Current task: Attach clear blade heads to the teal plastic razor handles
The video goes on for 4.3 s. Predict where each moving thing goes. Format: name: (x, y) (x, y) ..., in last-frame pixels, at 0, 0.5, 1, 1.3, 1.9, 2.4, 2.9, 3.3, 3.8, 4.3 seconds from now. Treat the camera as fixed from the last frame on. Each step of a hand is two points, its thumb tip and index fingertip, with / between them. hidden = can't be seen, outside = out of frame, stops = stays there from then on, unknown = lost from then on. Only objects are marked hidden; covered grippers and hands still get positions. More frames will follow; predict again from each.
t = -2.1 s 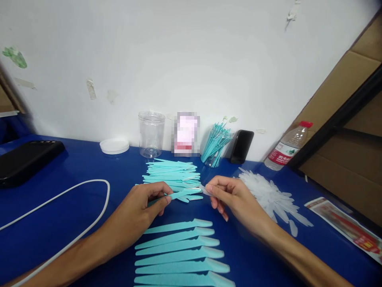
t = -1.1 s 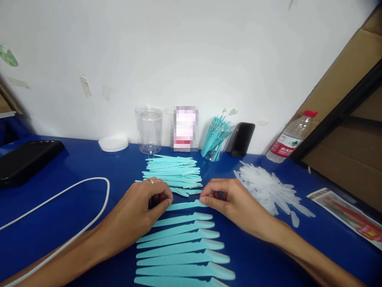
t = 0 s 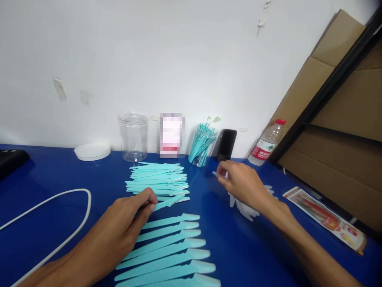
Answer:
teal razor handle: (164, 204) (164, 208) (164, 208) (163, 219) (166, 203) (166, 219) (164, 217) stops
clear blade cap: (217, 175) (191, 195) (189, 197) (186, 212) (191, 202) (188, 214) stops
teal razor handle: hidden hidden hidden hidden hidden hidden (160, 201) (162, 189) (158, 190) (162, 194)
left hand: (157, 203)/(149, 218) (158, 205)/(153, 219) (157, 205)/(154, 218) (158, 213)/(156, 228) (152, 200)/(152, 207) (151, 202)/(159, 200) (150, 201)/(149, 206) (147, 194)/(145, 205) (147, 191)/(147, 200) (152, 194)/(146, 210)
right hand: (219, 178)/(218, 182) (185, 196)/(185, 197) (185, 197)/(190, 194) (177, 216)/(185, 210) (192, 206)/(194, 205) (194, 211)/(188, 216) (228, 167)/(224, 169) (226, 178)/(222, 177) (225, 178)/(220, 179) (193, 183)/(195, 190)

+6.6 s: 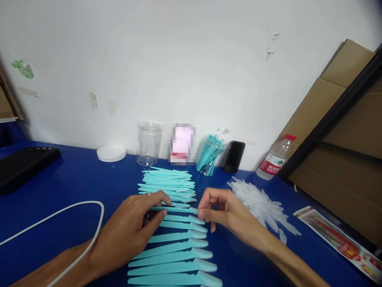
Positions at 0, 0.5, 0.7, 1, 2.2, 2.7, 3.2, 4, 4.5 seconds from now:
teal razor handle: (175, 209) (173, 220) (173, 220) (173, 220) (173, 220) (173, 220) hidden hidden hidden
clear blade cap: (198, 212) (197, 223) (197, 223) (197, 223) (197, 223) (197, 223) hidden hidden hidden
teal razor handle: (172, 205) (172, 205) (172, 205) (167, 207) (170, 200) (175, 210) (176, 221) (174, 227) hidden
clear blade cap: hidden hidden hidden hidden (202, 194) (197, 208) (198, 222) (197, 226) hidden
left hand: (166, 210)/(169, 213) (160, 209)/(164, 215) (155, 203)/(163, 203) (155, 205)/(158, 209) (162, 198)/(155, 211) (165, 209)/(160, 225) (167, 214)/(170, 224) (158, 199)/(165, 196) (154, 195)/(161, 187)
right hand: (194, 215)/(202, 217) (200, 223)/(197, 213) (224, 187)/(223, 190) (242, 203)/(235, 200) (207, 195)/(210, 197) (197, 209)/(202, 208) (199, 220)/(203, 224) (201, 236)/(204, 238) (242, 185)/(240, 184)

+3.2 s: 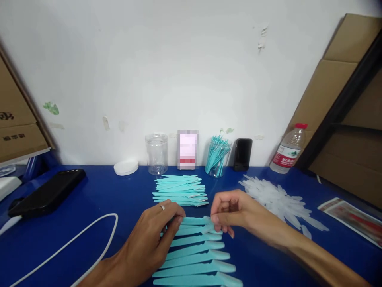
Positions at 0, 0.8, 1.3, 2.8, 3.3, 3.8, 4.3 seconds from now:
teal razor handle: hidden hidden hidden (170, 191) (186, 201) (188, 205) (191, 213)
clear blade cap: hidden hidden hidden (225, 182) (218, 192) (213, 201) (210, 207)
left hand: (181, 215)/(185, 225) (172, 202)/(179, 199) (169, 199)/(174, 191) (169, 192)/(167, 197) (178, 201)/(176, 211) (180, 206)/(177, 217) (184, 213)/(181, 226)
right hand: (210, 219)/(216, 222) (216, 234)/(219, 236) (254, 180)/(252, 180) (224, 182)/(224, 183) (217, 199)/(213, 192) (212, 203)/(207, 198) (207, 211)/(203, 204)

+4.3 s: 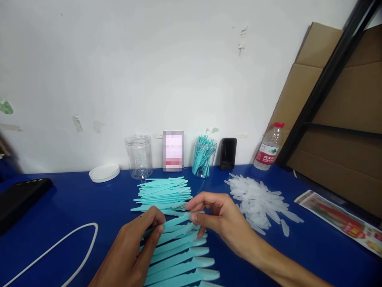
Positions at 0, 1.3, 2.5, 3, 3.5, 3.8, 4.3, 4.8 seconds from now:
teal razor handle: (172, 223) (170, 248) hidden hidden hidden hidden hidden hidden
clear blade cap: (192, 214) (196, 237) hidden hidden hidden hidden hidden hidden
teal razor handle: hidden hidden hidden hidden (162, 206) (158, 205) (166, 216) (167, 218)
clear blade cap: hidden hidden hidden (238, 187) (227, 187) (202, 198) (202, 202) (196, 203)
left hand: (164, 224)/(161, 239) (152, 207)/(151, 218) (156, 212)/(157, 211) (153, 209)/(154, 212) (151, 208)/(152, 213) (155, 208)/(156, 214) (163, 220)/(162, 231) (164, 223)/(164, 234)
right hand: (188, 219)/(185, 212) (208, 246)/(207, 254) (236, 185)/(236, 186) (240, 194)/(235, 192) (228, 188)/(226, 189) (203, 194)/(204, 194) (197, 199)/(196, 194) (196, 195)/(194, 203)

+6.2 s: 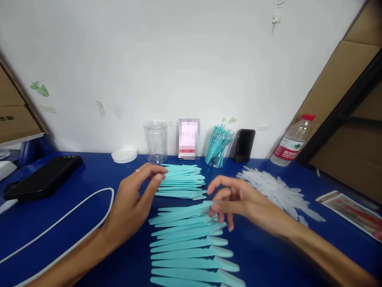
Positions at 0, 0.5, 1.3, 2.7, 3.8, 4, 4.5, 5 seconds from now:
clear blade cap: (210, 206) (217, 211) hidden hidden hidden hidden hidden hidden
teal razor handle: hidden hidden (179, 192) (181, 192) (187, 220) (190, 228) (194, 244) (191, 252)
clear blade cap: hidden hidden hidden (203, 190) (214, 217) (218, 226) (225, 239) (225, 253)
left hand: (162, 178)/(168, 178) (165, 181)/(168, 187) (171, 193)/(170, 195) (173, 191)/(171, 202) (166, 183)/(170, 187) (169, 185)/(170, 190) (172, 188)/(172, 194) (171, 188)/(172, 194)
right hand: (209, 204)/(211, 200) (213, 215)/(218, 215) (254, 182)/(251, 182) (207, 189)/(206, 193) (212, 215)/(212, 222) (220, 228)/(222, 234) (229, 243)/(232, 247) (226, 254)/(231, 251)

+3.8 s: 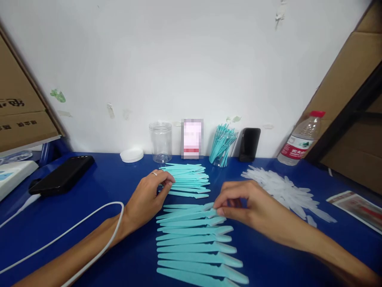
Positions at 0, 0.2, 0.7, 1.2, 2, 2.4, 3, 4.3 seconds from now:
teal razor handle: (191, 215) (194, 223) (198, 237) (195, 244) (194, 247) hidden hidden hidden
clear blade cap: (217, 212) (221, 221) (228, 233) (228, 246) (230, 249) hidden hidden hidden
left hand: (170, 180)/(175, 184) (173, 182)/(175, 187) (177, 185)/(177, 191) (176, 185)/(177, 191) (176, 185)/(176, 190) (171, 180)/(172, 180) (174, 184)/(178, 182) (177, 184)/(176, 189)
right hand: (215, 210)/(216, 217) (223, 223)/(225, 229) (231, 237)/(234, 241) (229, 247)/(234, 244) (228, 197)/(231, 202) unknown

